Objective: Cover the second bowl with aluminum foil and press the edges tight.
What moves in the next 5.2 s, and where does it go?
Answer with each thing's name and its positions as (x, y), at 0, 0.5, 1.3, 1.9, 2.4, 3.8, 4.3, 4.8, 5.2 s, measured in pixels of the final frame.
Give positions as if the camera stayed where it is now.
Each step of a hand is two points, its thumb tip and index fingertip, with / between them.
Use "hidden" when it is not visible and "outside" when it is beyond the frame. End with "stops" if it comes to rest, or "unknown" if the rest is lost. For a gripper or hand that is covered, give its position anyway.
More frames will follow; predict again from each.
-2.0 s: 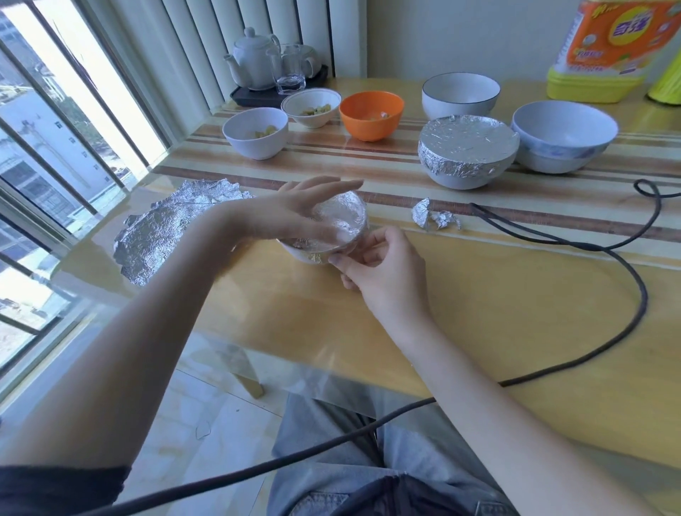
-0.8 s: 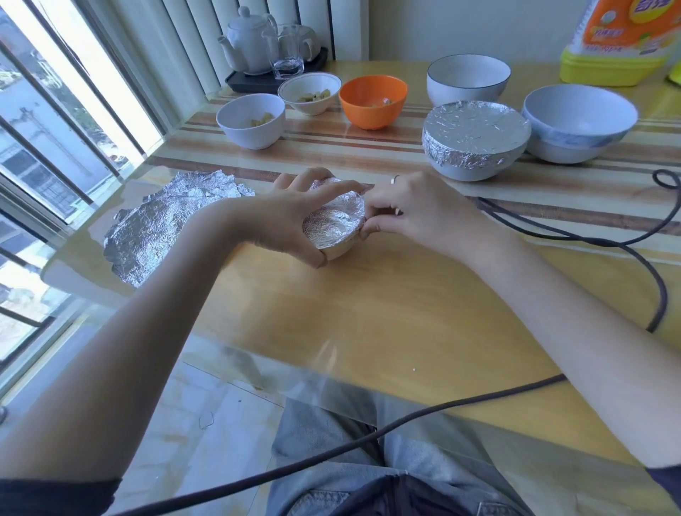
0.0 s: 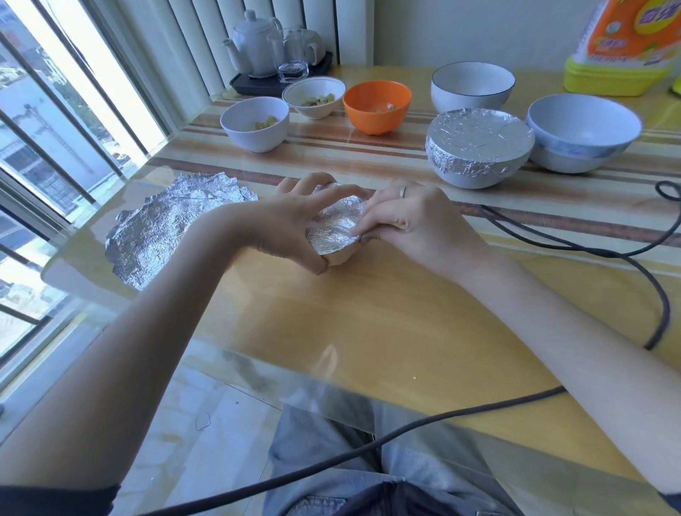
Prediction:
small white patterned bowl: (336, 251) (332, 253) (333, 244) (337, 241) (334, 241) (319, 255) stops
left hand: (327, 272)/(372, 192) (326, 274)/(372, 191) (349, 268)/(367, 179) (343, 259)/(361, 188) (342, 256)/(359, 189) (353, 241)/(361, 189) stops
right hand: (365, 234)/(358, 228) (338, 249)/(332, 246) (348, 267)/(368, 202) (342, 262)/(360, 236) (350, 236)/(365, 234) (359, 233)/(362, 231) (360, 233)/(350, 222) (361, 232)/(347, 225) (357, 228)/(350, 231)

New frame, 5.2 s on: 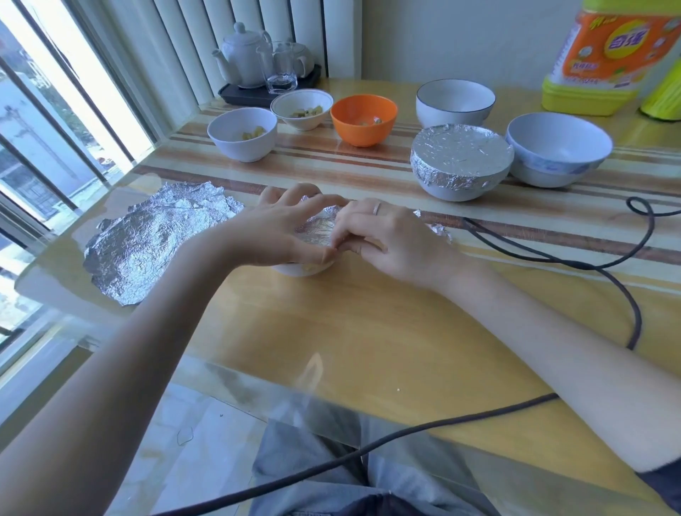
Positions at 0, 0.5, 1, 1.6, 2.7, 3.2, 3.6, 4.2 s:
small white patterned bowl: (303, 267) (316, 260) (317, 258) (319, 259) (303, 259) (319, 207) (337, 187) (340, 184)
small aluminum foil cover: (317, 228) (313, 233) (313, 228) (316, 233) (305, 228) (318, 182) (337, 162) (343, 164)
left hand: (336, 253)/(347, 199) (325, 276)/(354, 201) (315, 289)/(336, 163) (319, 288)/(360, 201) (316, 218)/(283, 129) (235, 149)/(307, 167) (275, 133)/(336, 154) (378, 117)/(375, 117)
right hand: (342, 239)/(335, 241) (333, 248)/(330, 248) (363, 253)/(360, 242) (351, 242)/(352, 239) (382, 231)/(372, 215) (413, 159)/(373, 195) (408, 144)/(387, 173) (377, 197)/(383, 173)

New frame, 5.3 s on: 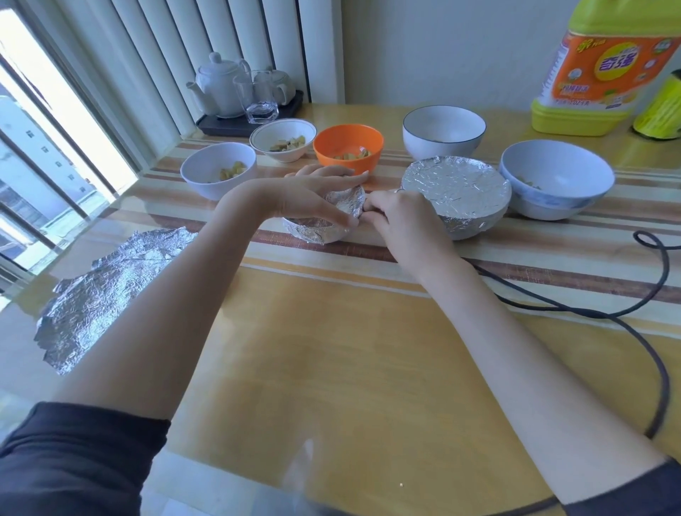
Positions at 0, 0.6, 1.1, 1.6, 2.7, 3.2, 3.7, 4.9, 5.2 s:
left hand: (357, 226)/(370, 177) (356, 228)/(370, 183) (358, 232)/(371, 178) (358, 237)/(380, 176) (350, 247)/(380, 188) (351, 246)/(379, 189) (348, 245)/(377, 189) (360, 224)/(380, 190) (359, 222)/(379, 190)
right hand: (361, 211)/(367, 214) (371, 213)/(361, 214) (359, 216)/(358, 214) (359, 241)/(362, 238) (337, 231)/(352, 223) (352, 226)/(359, 225) (360, 228)/(357, 226) (354, 238)/(361, 236) (405, 238)/(385, 227)

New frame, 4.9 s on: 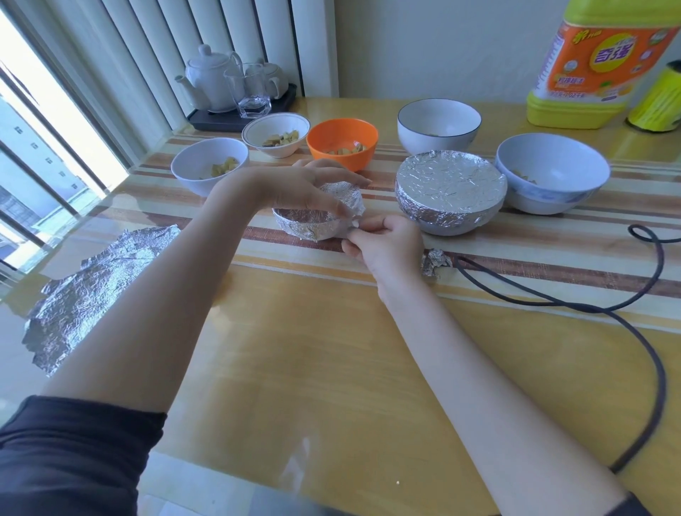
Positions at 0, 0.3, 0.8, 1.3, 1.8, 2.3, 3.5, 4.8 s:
small aluminum foil cover: (331, 202) (331, 202) (330, 202) (330, 198) (325, 201) (317, 197) stops
left hand: (355, 220)/(375, 185) (354, 218)/(373, 185) (353, 219)/(374, 183) (360, 224)/(367, 174) (345, 203)/(355, 162) (283, 157)/(306, 167) (281, 152)/(303, 158) unknown
right hand: (348, 234)/(355, 232) (400, 234)/(380, 223) (351, 254)/(370, 208) (361, 224)/(369, 193) (381, 226)/(382, 193) (353, 174)/(339, 177) (325, 224)/(358, 172) (357, 144)/(328, 181)

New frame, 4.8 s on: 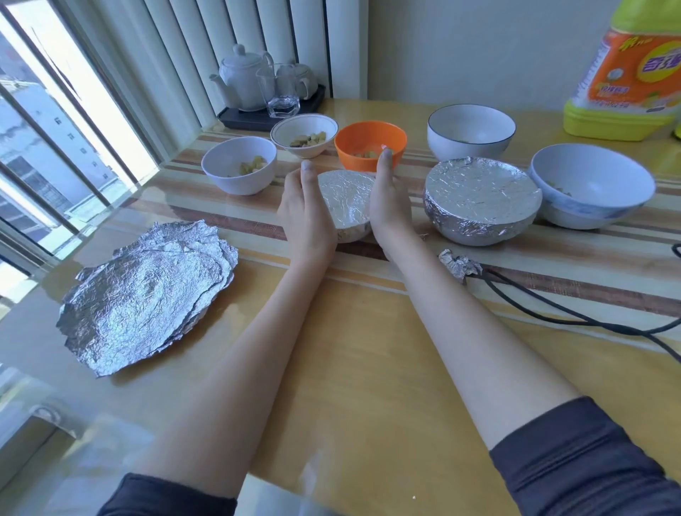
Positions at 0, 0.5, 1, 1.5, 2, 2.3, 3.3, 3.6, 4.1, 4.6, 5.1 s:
small aluminum foil cover: (347, 198) (350, 200) (350, 200) (364, 207) (346, 204) (345, 208) (350, 212) stops
right hand: (387, 148)/(355, 184) (390, 147)/(362, 164) (400, 151)/(367, 169) (428, 193)/(394, 202) (383, 160)/(356, 170) (394, 163)/(352, 187) (358, 232)/(370, 242) (356, 233)/(383, 240) (355, 231)/(379, 227) (374, 224)/(382, 239) (373, 255)/(380, 197)

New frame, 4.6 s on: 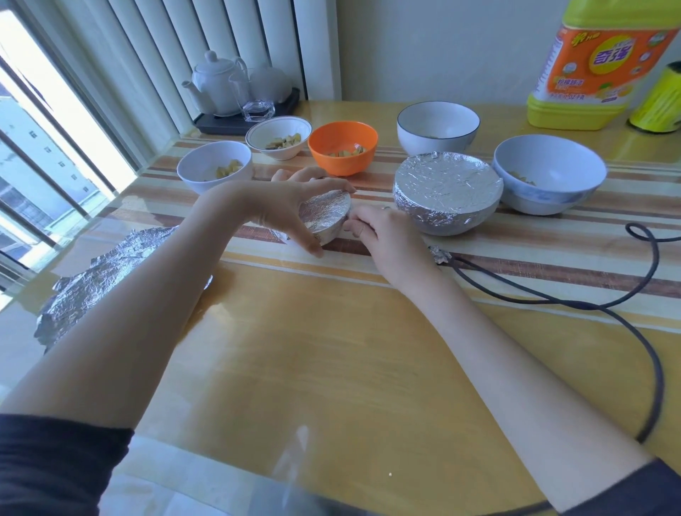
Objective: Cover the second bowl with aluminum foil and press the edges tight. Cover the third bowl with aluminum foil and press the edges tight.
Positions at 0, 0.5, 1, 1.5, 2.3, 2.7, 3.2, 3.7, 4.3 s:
small white patterned bowl: (323, 228) (326, 228) (326, 227) (311, 228) (311, 215) stops
small aluminum foil cover: (325, 210) (324, 210) (324, 209) (310, 205) (311, 191) stops
white bowl with yellow food pieces: (215, 166) (215, 166) (215, 166) (215, 166) (215, 166) (218, 168) (243, 255) (293, 307) (293, 307)
crinkled aluminum foil sheet: (94, 279) (94, 279) (94, 279) (94, 279) (94, 279) (94, 279) (94, 279) (94, 279) (38, 360)
left hand: (319, 259)/(356, 188) (319, 256)/(357, 188) (316, 255)/(357, 186) (316, 173)/(271, 114) (187, 173)/(192, 176) (201, 183)/(203, 188) (203, 264)/(214, 277) (184, 269)/(191, 264) (151, 300)/(159, 308)
right hand: (347, 220)/(356, 234) (348, 250)/(353, 194) (348, 236)/(337, 203) (352, 208)/(352, 208) (355, 233)/(348, 227) (350, 251)/(348, 242) (316, 212)/(308, 206) (357, 233)/(350, 211) (290, 233)/(281, 221)

